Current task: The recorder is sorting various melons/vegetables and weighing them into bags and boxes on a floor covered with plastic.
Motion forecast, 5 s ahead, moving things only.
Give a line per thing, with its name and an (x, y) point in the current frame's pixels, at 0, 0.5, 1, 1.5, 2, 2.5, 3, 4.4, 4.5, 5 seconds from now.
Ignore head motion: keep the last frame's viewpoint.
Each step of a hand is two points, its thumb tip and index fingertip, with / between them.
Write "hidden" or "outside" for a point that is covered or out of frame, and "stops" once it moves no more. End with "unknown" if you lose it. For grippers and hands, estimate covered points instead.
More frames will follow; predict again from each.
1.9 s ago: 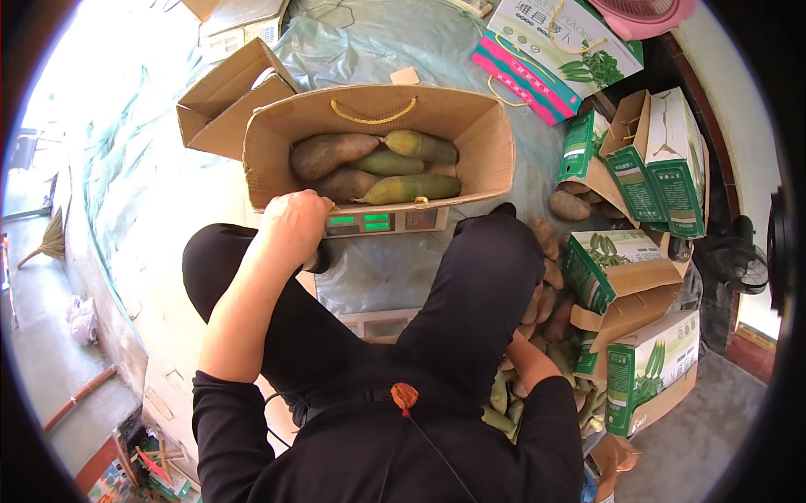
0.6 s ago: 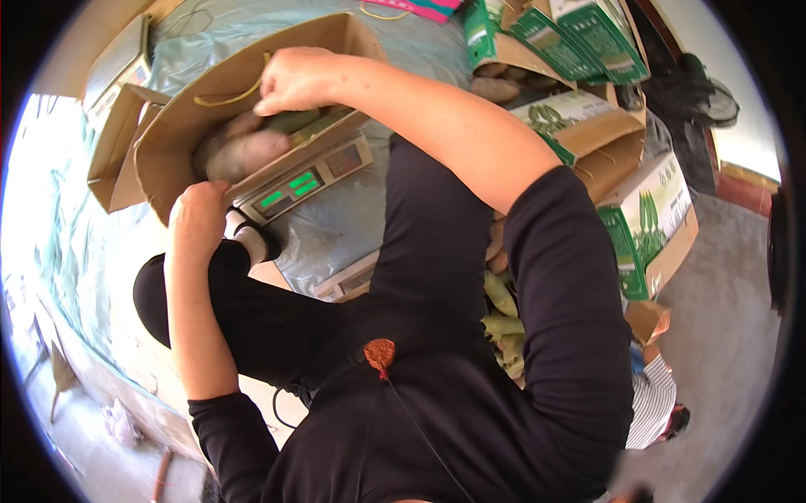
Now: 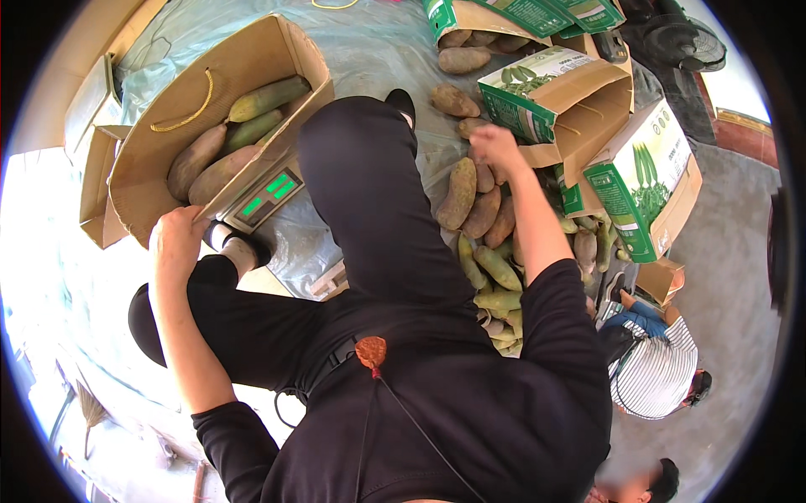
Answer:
cardboard gift box with yellow rope handles: (220, 132) (221, 132) (218, 131) (238, 114) (224, 127) (225, 132) (219, 134) (224, 126) (216, 130) (217, 130)
large yellow-green radish: (457, 192) (464, 192) (456, 158) (439, 92) outside (265, 110) stops
slim purplish-red radish: (485, 174) (485, 174) (485, 174) (485, 174) (485, 174) (485, 174) hidden (438, 166) (435, 164) (433, 66)
left hand: (202, 224)/(201, 213) (216, 223)/(210, 223) (206, 213)/(203, 213) (218, 208)/(218, 199) (216, 212)/(216, 201) (218, 213)/(218, 202) (212, 213)/(212, 195) (227, 210)/(222, 187) stops
right hand: (469, 139)/(470, 138) (465, 193)/(481, 184) (432, 176)/(456, 169) (436, 164)/(455, 148) (361, 1)/outside (255, 91)/(224, 48) (438, 134)/(439, 122) (428, 175)/(442, 173) (425, 175)/(434, 172) (434, 96)/(440, 68)

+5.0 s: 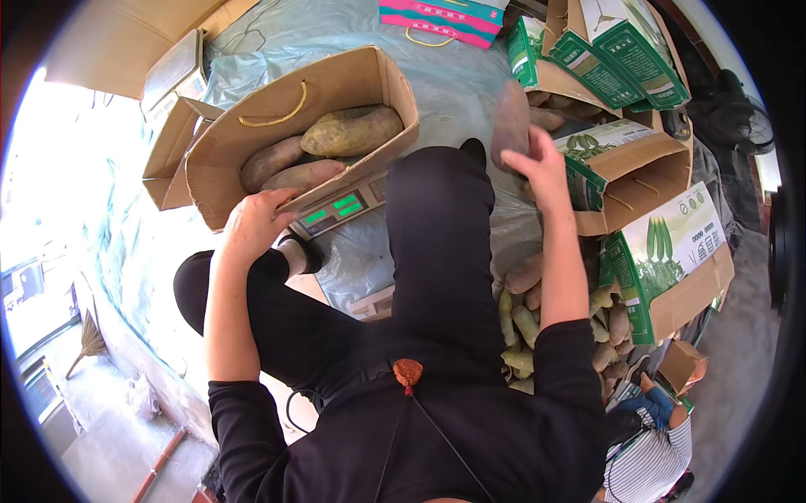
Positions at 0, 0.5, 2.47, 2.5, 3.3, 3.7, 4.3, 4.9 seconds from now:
cardboard gift box with yellow rope handles: (302, 138) (299, 141) (308, 125) (308, 125) (306, 111) (216, 219) (284, 382) (258, 359)
slim purplish-red radish: (510, 123) (348, 101) (348, 101) (348, 101) (348, 101) (348, 101) hidden hidden
left hand: (295, 217)/(296, 193) (285, 215)/(285, 191) (175, 202)/(171, 188) (180, 199)/(171, 187) (223, 181)/(225, 176) (202, 292)/(210, 293) (270, 411)/(264, 411) (175, 336)/(168, 334)
right hand: (506, 156)/(516, 130) (359, 94)/(348, 51) (562, 273)/(562, 271) (561, 264)/(563, 260) (420, 46)/(420, 42) (232, 128)/(251, 105) (270, 360)/(268, 352) (556, 153)/(553, 131)

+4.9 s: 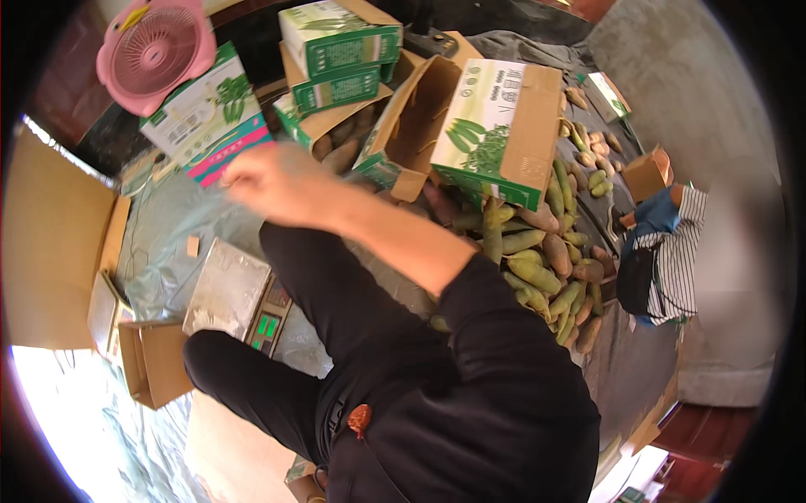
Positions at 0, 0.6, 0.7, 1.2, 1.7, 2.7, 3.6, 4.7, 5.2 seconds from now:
green and white cardboard gift box: (497, 132) (505, 127) (504, 125) (513, 95) (196, 135) (173, 299) (192, 305) stops
green radish with a long root tail: (492, 230) (492, 230) (492, 230) (492, 230) (492, 230) (491, 237) (482, 256) (393, 235) (363, 189)
left hand: (228, 502)/outside (147, 369)/(137, 355) (151, 360)/(141, 346) (158, 351)/(149, 338) (166, 296)/(137, 271) (192, 335)/(188, 331) (204, 339)/(200, 333) (211, 335)/(208, 327) (212, 334)/(210, 325)
right hand: (240, 197)/(239, 188) (534, 131)/(534, 130) (528, 132)/(526, 129) (516, 108)/(513, 96) (241, 196)/(241, 194) (493, 216)/(506, 212) (471, 262)/(486, 253) (402, 260)/(407, 233) (369, 221)/(374, 189)

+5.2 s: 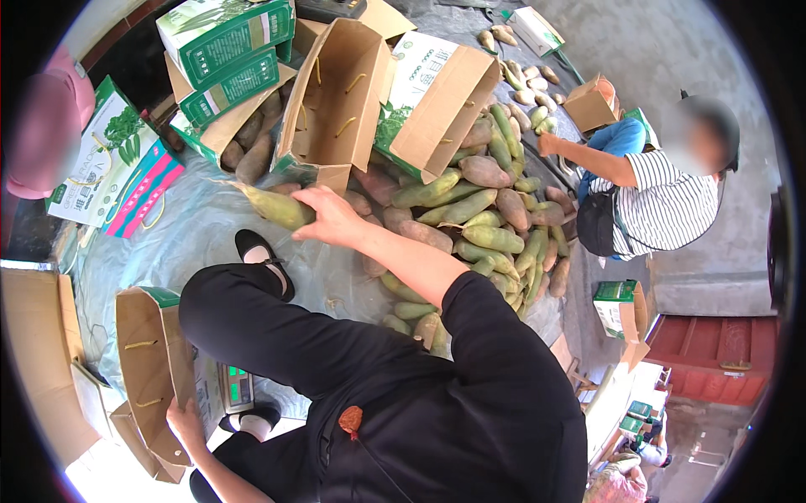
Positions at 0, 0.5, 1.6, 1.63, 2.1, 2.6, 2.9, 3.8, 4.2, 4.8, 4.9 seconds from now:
green radish with a long root tail: (277, 207) (66, 329) hidden hidden hidden hidden hidden hidden hidden hidden hidden
stubby dark green radish: (423, 190) (423, 190) (423, 190) (423, 190) (423, 190) (423, 190) (423, 190) (414, 188) (387, 219) (129, 229) (89, 283)
right hand: (296, 239)/(291, 200) (112, 336)/(85, 307) (153, 378)/(142, 367) (149, 377)/(139, 367) (327, 215)/(324, 204) (422, 252)/(421, 250) (400, 232)/(401, 227) (421, 184)/(432, 194) (417, 204)/(413, 212) (184, 223)/(169, 163) (133, 288)/(98, 239)

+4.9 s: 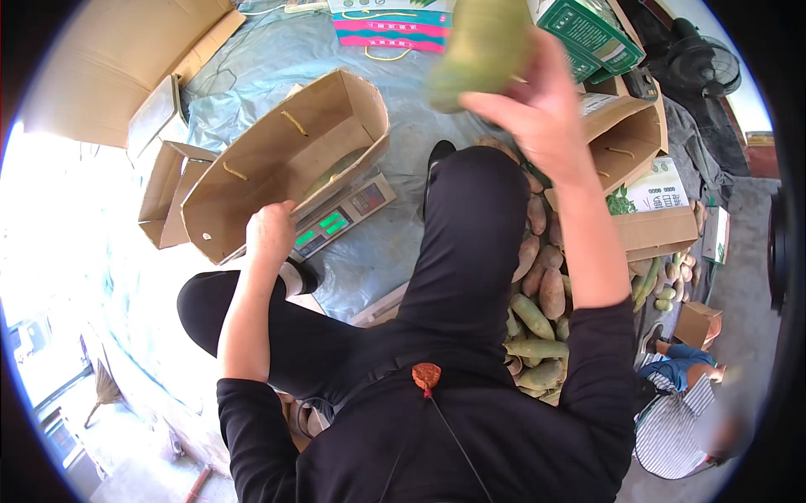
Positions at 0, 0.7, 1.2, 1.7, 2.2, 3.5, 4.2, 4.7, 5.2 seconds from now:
stubby dark green radish: (481, 48) hidden hidden hidden hidden hidden hidden hidden (339, 139)
pale green radish: hidden hidden (601, 328) (572, 330) (572, 328) (257, 156) hidden hidden hidden
plump pinkish-brown radish: (552, 293) (552, 293) (552, 293) (552, 293) (552, 293) (552, 293) (550, 290) (548, 288) (543, 271)
left hand: (293, 218)/(293, 212) (285, 217)/(282, 208) (278, 211)/(277, 199) (265, 214)/(264, 201) (268, 220)/(265, 206) (247, 227)/(248, 224) (237, 233)/(237, 225) (246, 229)/(241, 228) (250, 232)/(250, 234)
right hand: (470, 102)/(492, 34) (303, 151)/(299, 136) (582, 222)/(584, 221) (569, 318)/(577, 310) (585, 309)/(585, 311) (238, 111)/(243, 126) (530, 168)/(525, 159) (547, 278)/(560, 271) (537, 296)/(549, 278)

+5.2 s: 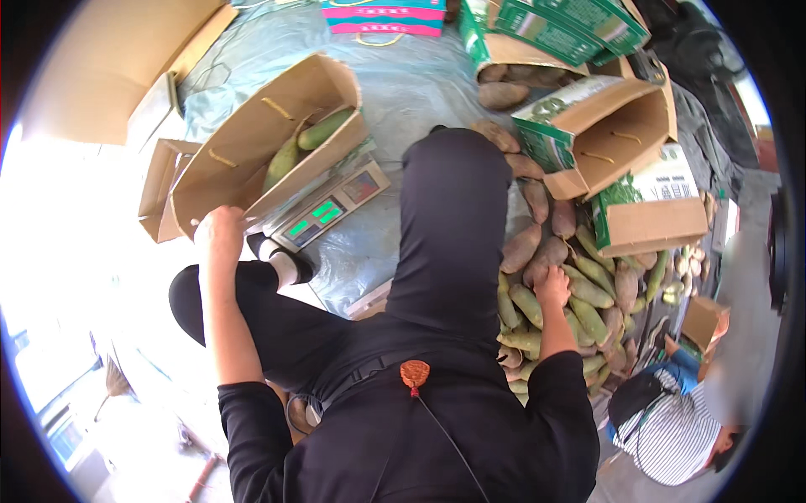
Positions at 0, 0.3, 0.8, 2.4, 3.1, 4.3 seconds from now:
pale green radish: hidden (315, 161) (315, 161) (311, 186) (306, 193) hidden
plump pinkish-brown radish: (545, 262) (553, 261) (495, 54) (298, 139) (275, 137) (282, 155)
left hand: (238, 222)/(239, 224) (241, 224)/(245, 223) (248, 232)/(251, 230) (299, 187)/(284, 159) (275, 221)/(283, 192) (257, 214)/(253, 184)
right hand: (540, 287)/(552, 270) (556, 267)/(576, 252) (531, 79)/(553, 26) (302, 148)/(300, 124) (270, 144)/(290, 116) (540, 272)/(542, 268)

